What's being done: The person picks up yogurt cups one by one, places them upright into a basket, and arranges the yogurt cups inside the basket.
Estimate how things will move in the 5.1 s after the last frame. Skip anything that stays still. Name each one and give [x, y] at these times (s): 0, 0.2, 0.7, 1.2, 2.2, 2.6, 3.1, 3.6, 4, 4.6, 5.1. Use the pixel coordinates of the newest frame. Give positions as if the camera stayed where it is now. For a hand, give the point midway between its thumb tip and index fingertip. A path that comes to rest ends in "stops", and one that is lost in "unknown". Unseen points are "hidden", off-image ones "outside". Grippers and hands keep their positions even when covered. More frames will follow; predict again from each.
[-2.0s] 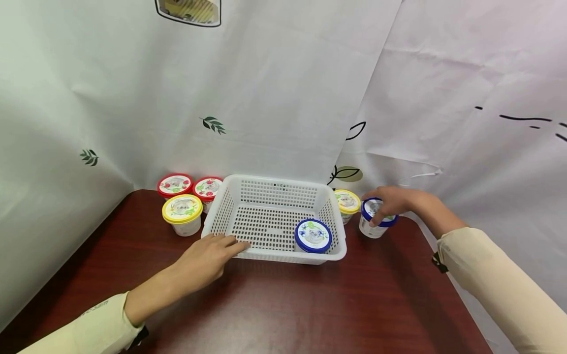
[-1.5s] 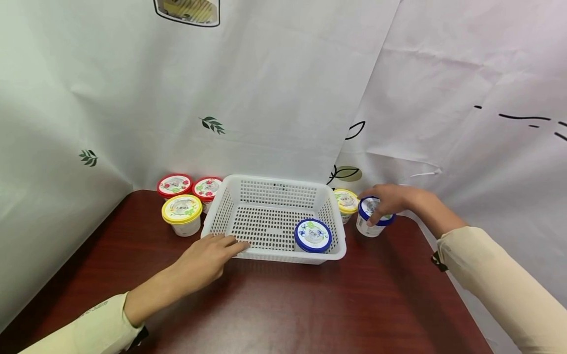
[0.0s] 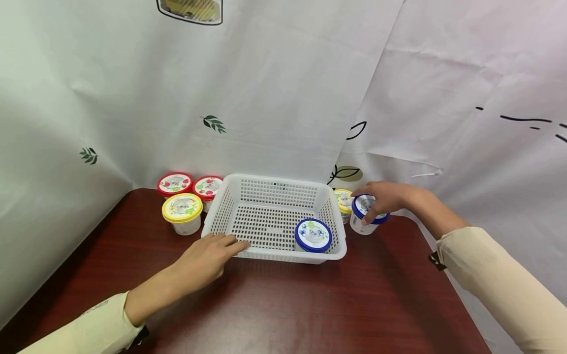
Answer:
yogurt cup with blue lid: [368, 213] [366, 212] [362, 211] [359, 208] [361, 203] [360, 200] [352, 197] [346, 195] [340, 194] [334, 197] [328, 198]
right hand: [356, 211] [355, 210] [351, 209] [346, 208] [349, 200] [348, 198] [341, 194] [334, 191] [329, 190] [321, 193] [315, 194]

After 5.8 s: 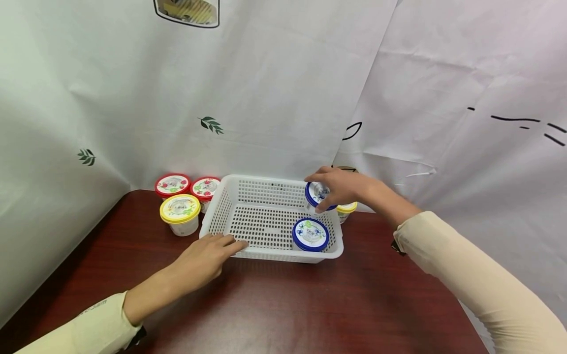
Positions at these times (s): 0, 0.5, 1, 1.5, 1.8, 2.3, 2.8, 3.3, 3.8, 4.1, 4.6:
yogurt cup with blue lid: [320, 200] [317, 202] [316, 205] [314, 205] [313, 206] [313, 206] [312, 206] stops
right hand: [307, 196] [304, 199] [302, 201] [300, 201] [300, 202] [299, 201] [296, 203] stops

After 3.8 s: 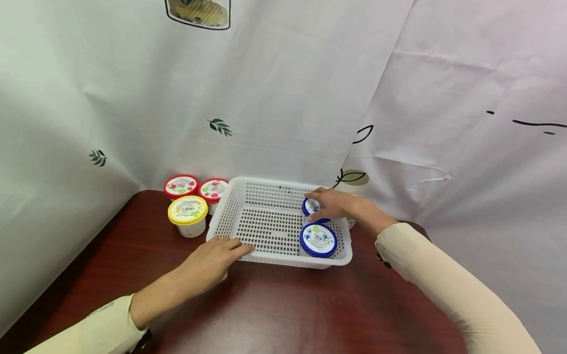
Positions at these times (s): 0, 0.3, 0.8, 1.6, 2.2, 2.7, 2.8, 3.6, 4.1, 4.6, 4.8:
right hand: [302, 207] [301, 207] [300, 208] [302, 207] [311, 203] [319, 202] [321, 202] [332, 203] [338, 202] stops

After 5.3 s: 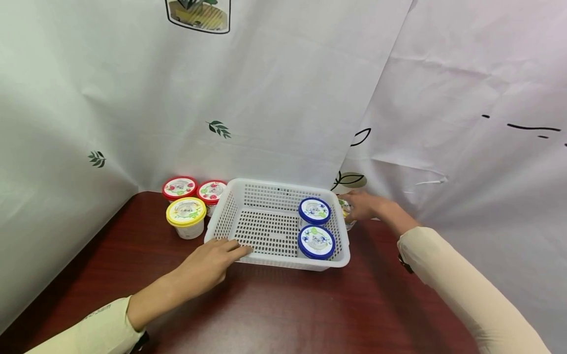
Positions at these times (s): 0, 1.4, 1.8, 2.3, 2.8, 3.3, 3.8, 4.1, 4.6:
yogurt cup with yellow lid: [347, 212] [351, 216] [353, 217] [353, 218] [354, 219] [355, 220] [357, 221] [359, 222] [361, 224]
right hand: [339, 210] [338, 213] [340, 214] [340, 215] [341, 217] [342, 218] [346, 218] [347, 218] [350, 220]

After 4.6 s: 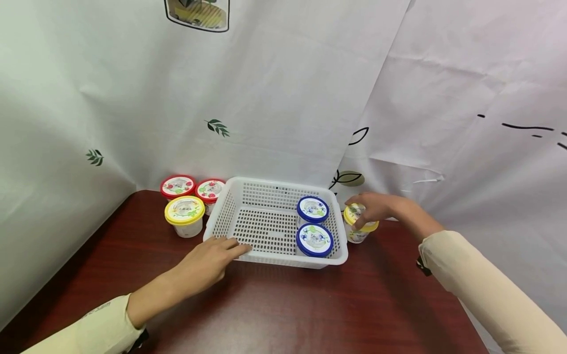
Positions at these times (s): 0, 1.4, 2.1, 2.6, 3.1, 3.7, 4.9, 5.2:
yogurt cup with yellow lid: [359, 222] [368, 220] [368, 212] [361, 210] [355, 210] [345, 213] [331, 215] [326, 215]
right hand: [348, 219] [357, 216] [357, 209] [350, 208] [345, 208] [333, 211] [319, 214] [314, 214]

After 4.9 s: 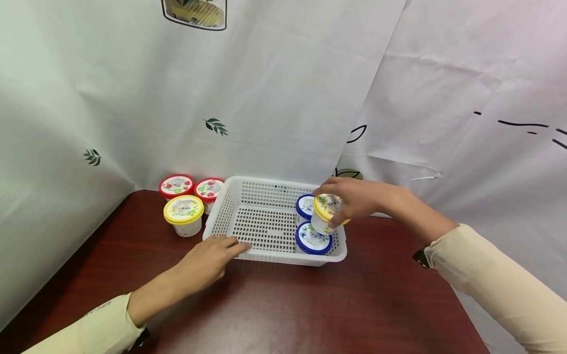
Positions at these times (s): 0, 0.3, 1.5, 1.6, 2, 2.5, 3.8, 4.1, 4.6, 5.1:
yogurt cup with yellow lid: [330, 213] [325, 213] [306, 218] [305, 218] [298, 217] [288, 219] [276, 228] [276, 229] [273, 233] [274, 234]
right hand: [317, 213] [313, 212] [292, 217] [291, 217] [284, 217] [275, 220] [262, 228] [260, 228] [258, 234] [259, 236]

